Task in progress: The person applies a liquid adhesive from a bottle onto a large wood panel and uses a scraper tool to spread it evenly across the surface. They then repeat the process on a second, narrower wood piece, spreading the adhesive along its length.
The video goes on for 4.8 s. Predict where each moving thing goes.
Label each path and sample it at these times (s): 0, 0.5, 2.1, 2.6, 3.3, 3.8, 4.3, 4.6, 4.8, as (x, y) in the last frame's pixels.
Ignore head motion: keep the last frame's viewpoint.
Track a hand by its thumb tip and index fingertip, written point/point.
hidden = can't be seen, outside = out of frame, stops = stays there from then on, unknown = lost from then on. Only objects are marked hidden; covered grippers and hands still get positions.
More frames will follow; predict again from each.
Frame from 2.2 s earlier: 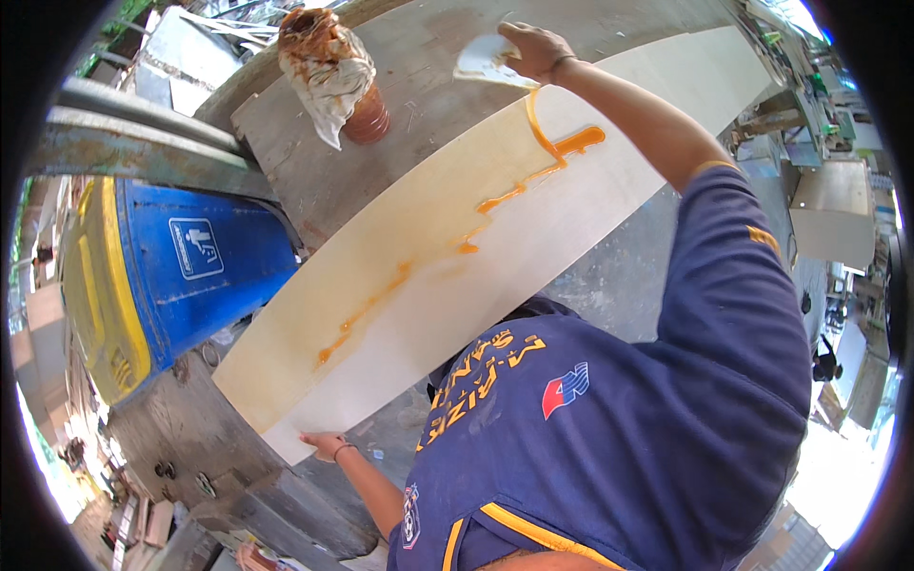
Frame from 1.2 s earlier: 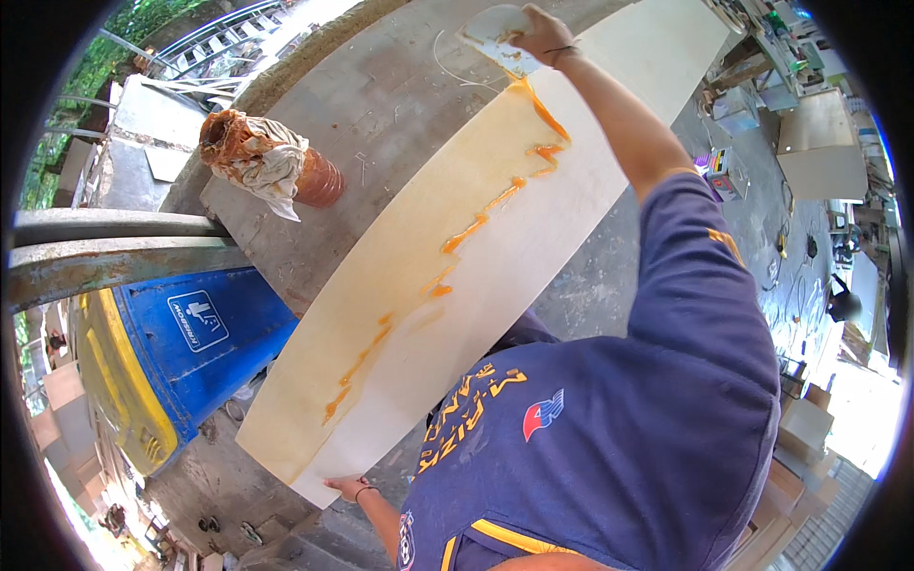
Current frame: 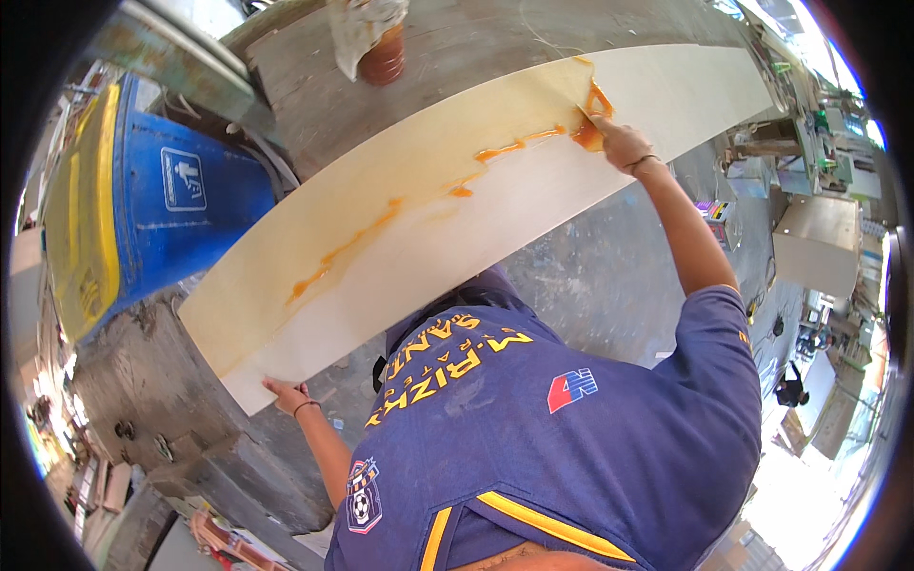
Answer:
white plastic glue scraper: (591, 117) (421, 153) (215, 358) (226, 324) (276, 343) (285, 389) (316, 363) (311, 283) (354, 367)
left hand: (263, 380)/(286, 377) (323, 396)/(338, 385) (420, 427)/(438, 423) (416, 429)/(430, 422) (407, 425)/(421, 422) (404, 423)/(419, 421) (394, 419)/(410, 416) (386, 413)/(401, 414) (387, 412)/(400, 411)
right hand: (607, 137)/(602, 125) (424, 170)/(425, 159) (221, 373)/(227, 357) (241, 334)/(241, 319) (306, 352)/(293, 346) (303, 380)/(293, 380) (339, 356)/(320, 355) (338, 292)/(313, 287) (379, 351)/(354, 355)

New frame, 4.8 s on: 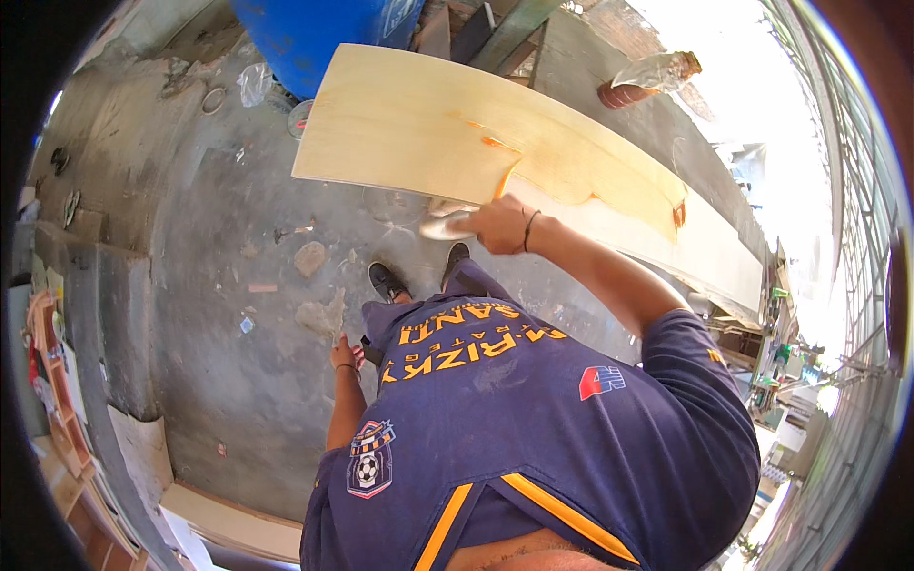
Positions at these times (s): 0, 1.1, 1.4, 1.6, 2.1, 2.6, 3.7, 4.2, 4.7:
white plastic glue scraper: (446, 226) (577, 176) (584, 220) (596, 207) (594, 251) (616, 275) (676, 226) (691, 244) (705, 234)
left hand: (341, 330)/(350, 341) (423, 350)/(427, 361) (411, 353)/(418, 360) (417, 352)/(424, 358) (469, 402)/(476, 413) (490, 405)/(501, 409) (544, 365)/(546, 371) (550, 355)/(550, 362) (553, 371)/(549, 378)
right hand: (492, 227)/(457, 216) (599, 198)/(579, 187) (604, 231)/(578, 219) (619, 223)/(596, 211) (623, 256)/(597, 252) (646, 268)/(622, 264) (687, 241)/(676, 231) (696, 259)/(692, 246) (715, 241)/(707, 232)

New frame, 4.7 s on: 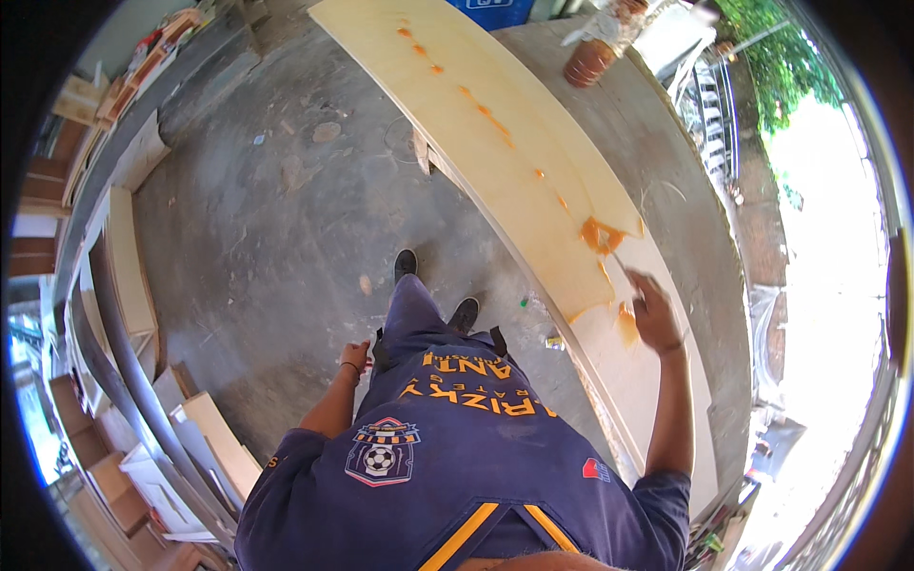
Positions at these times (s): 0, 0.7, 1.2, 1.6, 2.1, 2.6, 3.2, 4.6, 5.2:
white plastic glue scraper: (626, 274) (417, 1) (414, 46) (504, 139) (616, 293) (554, 271) (548, 314) (620, 386) (656, 407)
left hand: (366, 339)/(362, 348) (357, 337)/(358, 352) (340, 276)/(346, 291) (356, 307)/(360, 324) (366, 343)/(366, 353) (365, 335)/(368, 347) (352, 360)/(354, 371) (430, 384)/(423, 396) (434, 394)/(424, 403)
right hand: (641, 301)/(631, 272) (425, 5)/(409, 5) (449, 41)/(420, 46) (536, 147)/(503, 141) (643, 312)/(616, 295) (573, 310)/(557, 285) (580, 346)/(560, 322) (631, 410)/(624, 395) (655, 432)/(652, 414)

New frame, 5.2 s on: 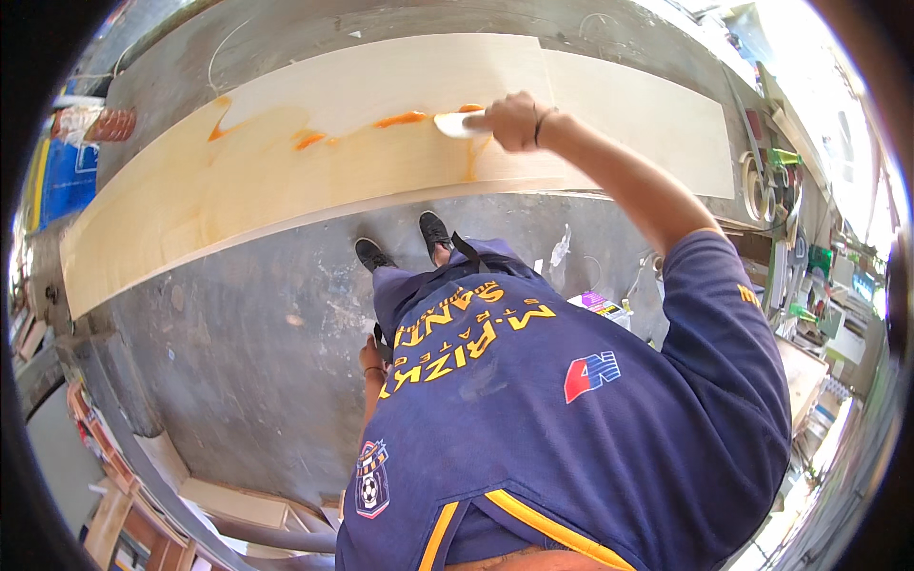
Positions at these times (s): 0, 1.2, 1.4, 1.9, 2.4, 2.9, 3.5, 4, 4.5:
white plastic glue scraper: (461, 124) (296, 127) (326, 163) (364, 96) (389, 133) (261, 139) (249, 67) (323, 126) (345, 95)
left hand: (370, 334)/(377, 345) (355, 317)/(366, 323) (371, 333)/(383, 338) (365, 330)/(376, 335) (362, 332)/(374, 340) (317, 319)/(330, 328) (319, 336)/(327, 342) (299, 314)/(312, 320) (308, 310)/(318, 320)
right hand: (501, 141)/(472, 134) (340, 115)/(316, 113) (346, 190)/(326, 183) (414, 101)/(373, 80) (394, 107)/(381, 107) (272, 121)/(258, 107) (260, 63)/(257, 34) (335, 110)/(327, 90) (354, 76)/(348, 56)

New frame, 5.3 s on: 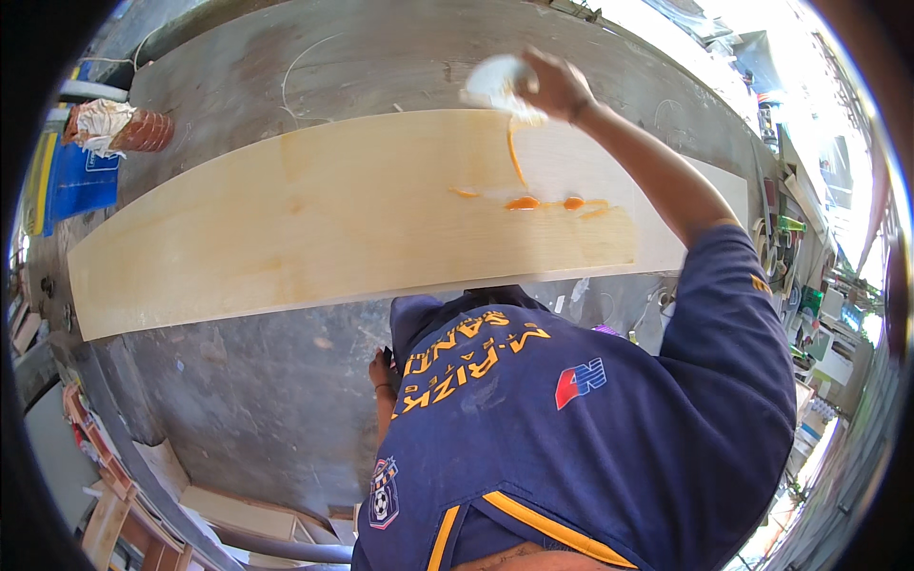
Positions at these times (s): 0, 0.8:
white plastic glue scraper: (500, 86) (563, 79)
left hand: (377, 345)/(392, 356) (410, 334)/(410, 347)
right hand: (520, 92)/(522, 66) (578, 80)/(582, 61)

